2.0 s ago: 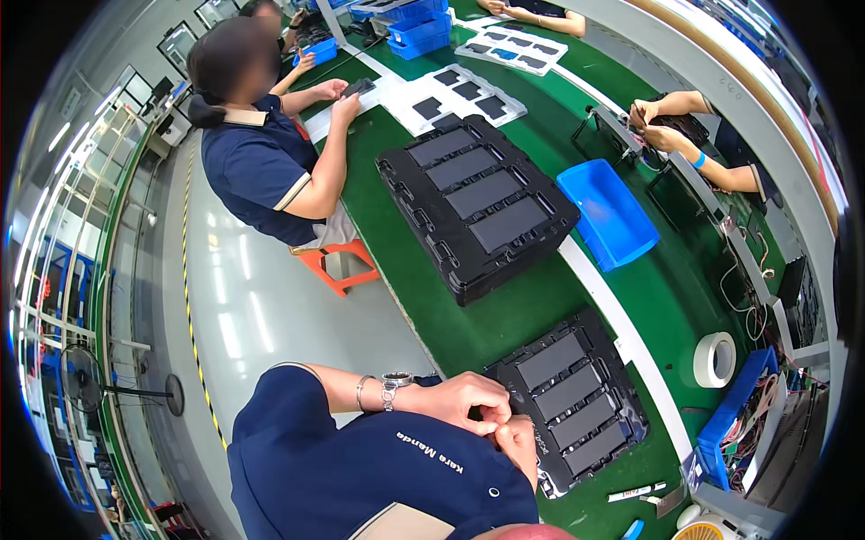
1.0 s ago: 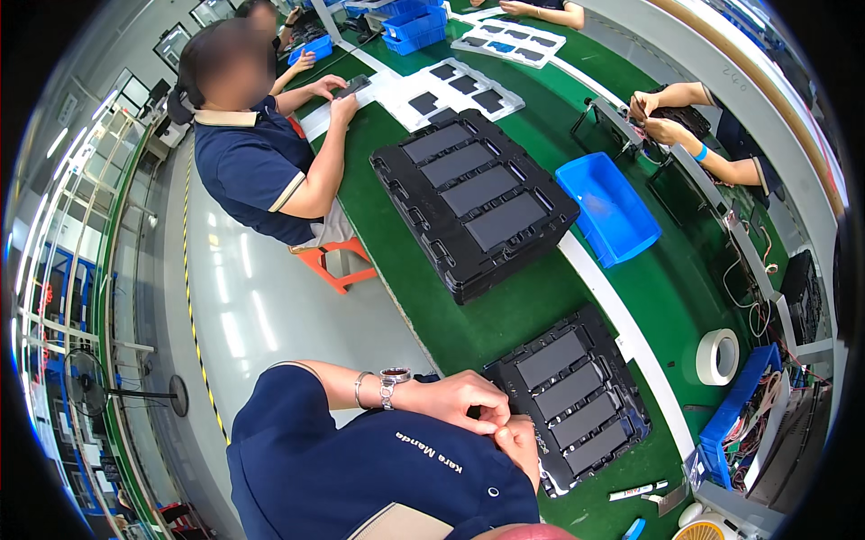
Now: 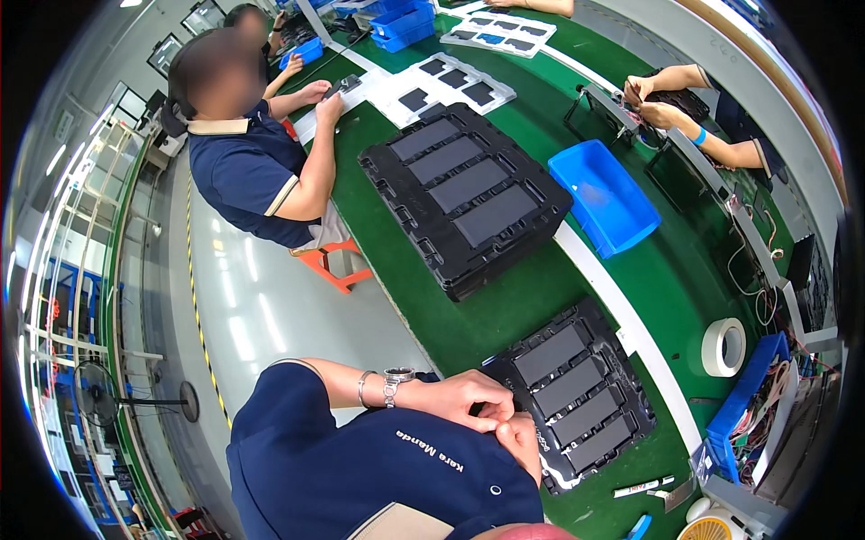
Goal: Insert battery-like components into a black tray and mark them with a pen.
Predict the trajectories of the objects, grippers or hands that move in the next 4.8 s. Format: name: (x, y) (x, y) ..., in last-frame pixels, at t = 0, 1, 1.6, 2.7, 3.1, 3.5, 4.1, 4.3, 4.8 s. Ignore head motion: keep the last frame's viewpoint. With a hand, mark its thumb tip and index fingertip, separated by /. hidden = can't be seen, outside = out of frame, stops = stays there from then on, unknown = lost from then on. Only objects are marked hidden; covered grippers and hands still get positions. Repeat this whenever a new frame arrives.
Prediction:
left hand: (497, 428)/(495, 419) (502, 428)/(500, 417) (505, 428)/(500, 418) (515, 422)/(511, 416) stops

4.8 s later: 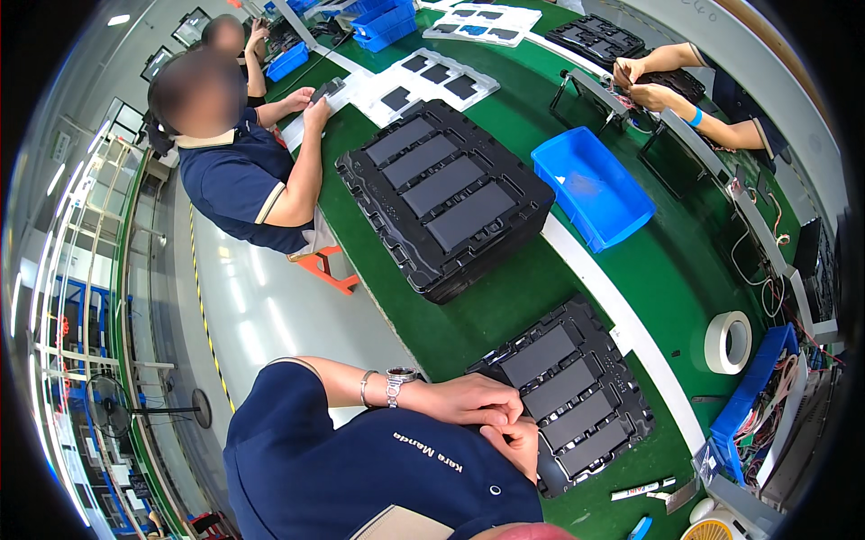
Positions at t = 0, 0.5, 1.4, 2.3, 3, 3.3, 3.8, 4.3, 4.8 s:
flat black battery: (538, 355) (538, 355) (538, 355) (538, 355) (538, 355) (538, 355) (538, 355) (553, 366) (603, 400)
left hand: (507, 423)/(505, 418) (508, 424)/(506, 417) (507, 423)/(505, 419) (508, 406)/(509, 404) (579, 311)/(581, 305) (578, 315)/(583, 308) (579, 325)/(584, 317) (587, 339)/(597, 322) (593, 410)/(599, 401)
right hand: (477, 430)/(482, 429) (478, 431)/(483, 430) (483, 430)/(485, 431) (477, 427)/(487, 442) (564, 381)/(577, 374) (578, 358)/(601, 341) (582, 358)/(591, 343) (594, 361)/(605, 352) (640, 405)/(652, 388)

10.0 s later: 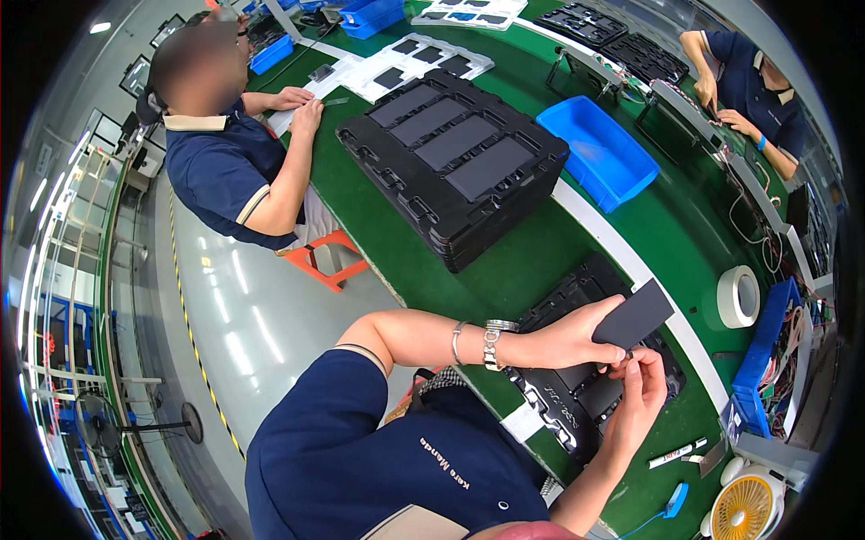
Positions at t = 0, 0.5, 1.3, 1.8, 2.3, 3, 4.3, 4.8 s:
flat black battery: (632, 317) (633, 317) (632, 317) (632, 315) (632, 316) (635, 316) (593, 364) (595, 364)

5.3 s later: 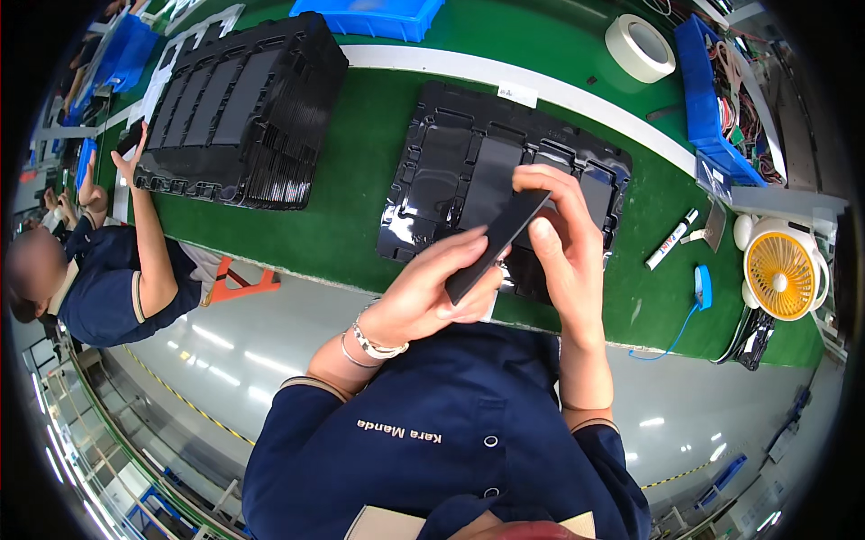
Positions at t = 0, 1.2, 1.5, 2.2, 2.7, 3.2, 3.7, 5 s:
flat black battery: (497, 244) (439, 169) stops
flat black battery: (489, 182) (494, 208) (445, 182) (454, 197) (476, 215) (492, 236) (491, 187) hidden
flat black battery: (547, 182) (547, 182) (547, 182) (547, 182) (547, 182) (547, 182) (547, 182) (472, 202)
left hand: (477, 232)/(505, 251) (458, 224)/(452, 182) (466, 224)/(452, 188) (476, 240)/(454, 194) (475, 241)/(479, 218) (485, 240)/(498, 255) (446, 215)/(443, 167) (490, 241)/(475, 204)
right hand: (529, 215)/(530, 185) (523, 180)/(533, 168) (509, 211)/(504, 198) (494, 231)/(487, 232) (516, 217)/(506, 199) (526, 196)/(523, 181) (525, 150)/(520, 135) (505, 235)/(504, 235)

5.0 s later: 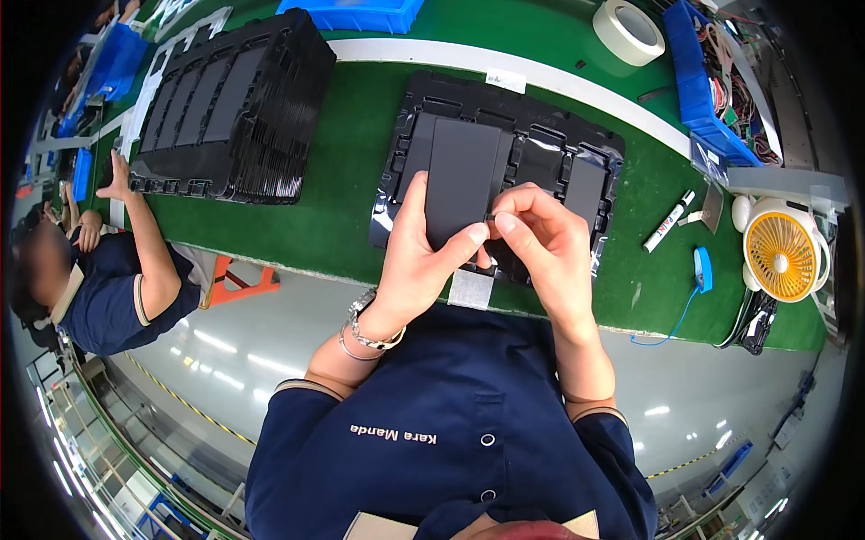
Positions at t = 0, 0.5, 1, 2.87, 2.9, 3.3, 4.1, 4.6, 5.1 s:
flat black battery: (419, 155) (419, 155) (419, 155) (419, 155) (419, 155) (419, 155) (419, 155) (419, 155) (456, 145)
flat black battery: (461, 185) (466, 191) (498, 229) (548, 181) (548, 181) (548, 181) (548, 181) (548, 181) (559, 195)
flat black battery: (582, 193) (582, 193) hidden (495, 187) (496, 188) (512, 209) (595, 196) (571, 212) (580, 213)
left hand: (482, 226)/(466, 189) (480, 228)/(460, 190) (491, 230)/(511, 267) (509, 233)/(489, 188) (508, 233)/(487, 189) (507, 235)/(515, 215) (532, 212)/(539, 168) (456, 175)/(446, 125) (396, 171)/(382, 125)
right hand: (497, 218)/(497, 219) (496, 223)/(495, 222) (533, 192)/(541, 196) (525, 224)/(520, 224) (524, 224)/(520, 224) (554, 209)/(542, 188) (630, 183)/(625, 160) (614, 178)/(617, 165) (612, 173)/(619, 170)

